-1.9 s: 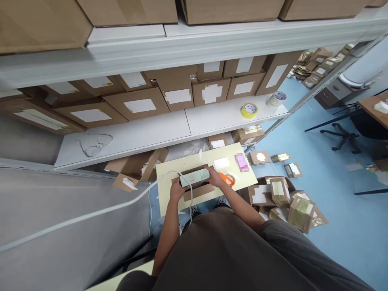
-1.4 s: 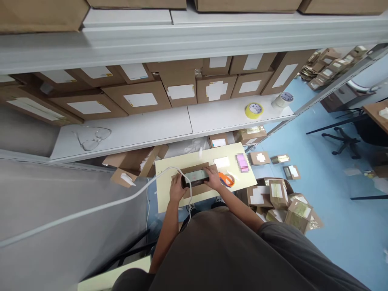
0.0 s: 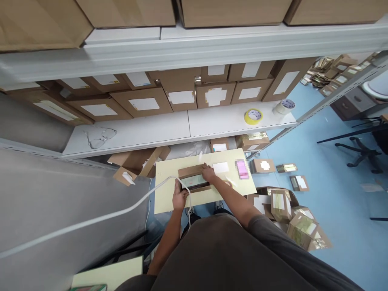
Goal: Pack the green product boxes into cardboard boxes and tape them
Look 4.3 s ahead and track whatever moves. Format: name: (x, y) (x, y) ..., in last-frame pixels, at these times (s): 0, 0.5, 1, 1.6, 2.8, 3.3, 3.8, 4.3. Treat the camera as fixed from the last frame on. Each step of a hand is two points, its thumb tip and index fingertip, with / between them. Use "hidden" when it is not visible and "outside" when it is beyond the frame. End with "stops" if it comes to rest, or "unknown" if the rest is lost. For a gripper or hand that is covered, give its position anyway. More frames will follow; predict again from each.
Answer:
small brown cardboard box: (195, 179) (202, 175) (208, 173) (183, 192) outside outside outside outside
green product box: (194, 181) (202, 177) (209, 174) (184, 193) outside outside outside outside
left hand: (188, 194)/(189, 191) (195, 193)/(196, 189) (201, 190)/(202, 186) (184, 210)/(183, 208) outside outside outside outside
right hand: (204, 174)/(197, 169) (220, 172)/(216, 163) (227, 173)/(224, 162) (197, 186)/(190, 177) outside outside outside outside

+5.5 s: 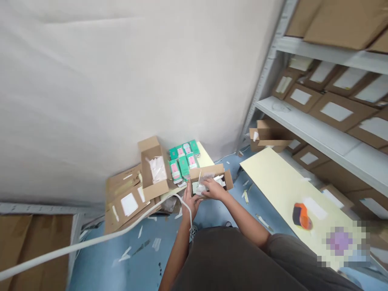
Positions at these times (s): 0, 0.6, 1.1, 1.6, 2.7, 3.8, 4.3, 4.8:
small brown cardboard box: (208, 181) (269, 173) (284, 175) (283, 177) (287, 175) (278, 175) stops
bunch of white paper strips: (207, 184) (265, 173) (283, 176) (283, 177) (286, 175) hidden hidden hidden
orange and blue tape dispenser: (301, 216) (301, 216) (301, 216) (301, 216) (301, 216) (301, 216) (300, 207) (299, 198)
left hand: (200, 198)/(200, 198) (252, 179)/(253, 179) (268, 174)/(273, 172) (264, 174)/(274, 168) (277, 168)/(286, 161) (278, 168)/(272, 161) (277, 168)/(274, 162) (278, 170)/(276, 164)
right hand: (204, 194)/(199, 184) (265, 181)/(265, 174) (288, 190)/(296, 184) (287, 190)/(300, 192) (286, 186)/(306, 182) (287, 205)/(298, 203) unknown

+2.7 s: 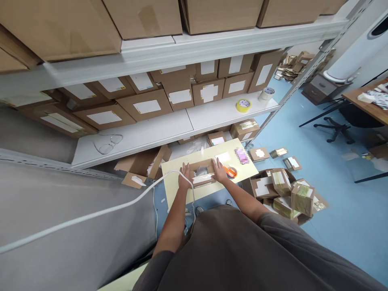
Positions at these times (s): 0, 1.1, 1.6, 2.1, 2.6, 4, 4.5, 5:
orange and blue tape dispenser: (230, 172) (230, 172) (226, 172) (222, 171) (205, 175) (209, 173) (208, 174) (206, 174)
left hand: (193, 178)/(189, 165) (193, 174)/(184, 174) (193, 175)/(187, 174) (195, 174)/(189, 172) (194, 176)/(186, 174) (178, 182)/(180, 182) unknown
right hand: (211, 177)/(211, 160) (226, 184)/(225, 173) unknown

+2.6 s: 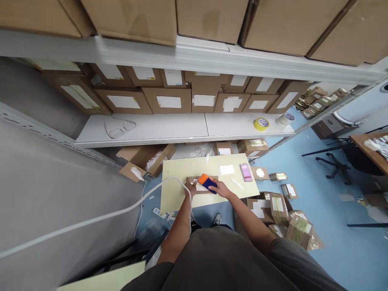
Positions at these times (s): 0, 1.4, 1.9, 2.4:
left hand: (195, 181)/(187, 178) (178, 184)/(179, 185) unknown

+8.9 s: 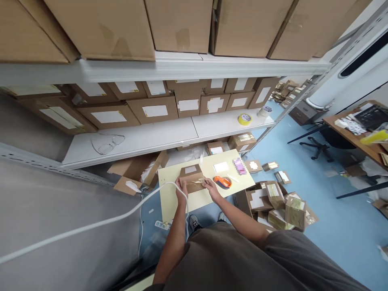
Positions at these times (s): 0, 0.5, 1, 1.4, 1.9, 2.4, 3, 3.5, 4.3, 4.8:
small brown cardboard box: (193, 178) (201, 177) (199, 178) (198, 179) (199, 177) (203, 176) stops
white shipping label: hidden hidden hidden hidden hidden hidden (219, 158) (212, 158) (205, 160) (211, 158)
left hand: (185, 180)/(180, 175) (200, 188)/(194, 185) (199, 188)/(194, 186) (198, 189)/(194, 186) (200, 184)/(196, 183) unknown
right hand: (200, 184)/(199, 178) (212, 193)/(210, 183) (225, 171)/(227, 168) (220, 169)/(226, 165) (227, 167)/(229, 166) (228, 166)/(227, 165) (223, 159)/(224, 161) (224, 155)/(224, 156) (219, 164)/(217, 163) (222, 165)/(221, 168)

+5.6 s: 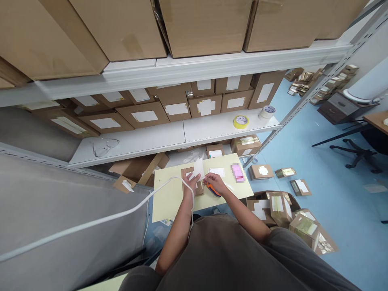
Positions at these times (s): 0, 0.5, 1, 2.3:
white shipping label: (198, 170) (205, 172) (208, 177) (102, 208)
left hand: (199, 174)/(191, 169) (199, 172)/(202, 175) (209, 176)/(207, 177) (101, 209)/(110, 209)
right hand: (203, 178)/(204, 180) (207, 176)/(208, 178) (208, 177)/(212, 179) (124, 180)/(130, 181)

